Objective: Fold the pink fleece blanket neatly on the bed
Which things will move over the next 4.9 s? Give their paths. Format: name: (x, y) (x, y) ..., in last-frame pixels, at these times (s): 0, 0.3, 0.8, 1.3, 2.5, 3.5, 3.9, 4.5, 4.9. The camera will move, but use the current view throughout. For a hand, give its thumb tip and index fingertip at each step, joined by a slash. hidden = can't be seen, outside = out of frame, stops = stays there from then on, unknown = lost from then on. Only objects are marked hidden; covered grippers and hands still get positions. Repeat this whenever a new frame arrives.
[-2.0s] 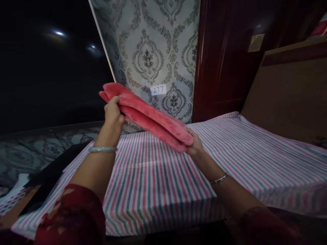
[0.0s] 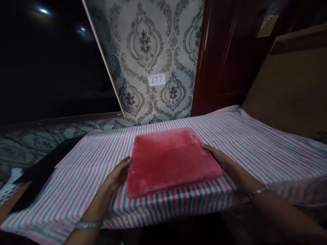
pink fleece blanket: (171, 160) (169, 160) (166, 156) (167, 157) (166, 157) (166, 155) (166, 154) stops
left hand: (134, 160)/(133, 156) (138, 149)/(132, 141) (141, 142)/(135, 135) (165, 142)/(161, 135) (165, 143)/(161, 135) (157, 150)/(153, 140) (157, 159)/(152, 148) (156, 158)/(152, 147) (161, 160)/(158, 148)
right hand: (199, 146)/(195, 148) (194, 140)/(192, 134) (190, 134)/(190, 129) (170, 139)/(169, 132) (171, 139)/(170, 133) (171, 150)/(170, 140) (171, 157)/(170, 146) (188, 156)/(185, 147) (179, 161)/(173, 151)

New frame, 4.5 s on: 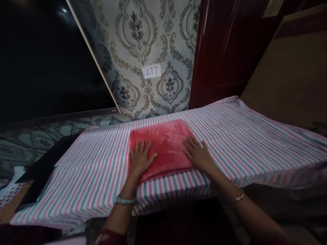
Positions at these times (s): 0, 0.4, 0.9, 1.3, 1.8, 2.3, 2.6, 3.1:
left hand: (154, 154)/(150, 143) (159, 157)/(155, 145) (163, 163)/(159, 151) (152, 168)/(150, 157) (133, 165)/(122, 158) (131, 162)/(124, 153) (131, 163)/(126, 156) (132, 164)/(123, 154)
right hand: (185, 151)/(182, 142) (176, 157)/(170, 147) (168, 163)/(164, 153) (192, 165)/(187, 153) (199, 155)/(199, 145) (198, 152)/(199, 142) (198, 152)/(197, 144) (202, 147)/(202, 138)

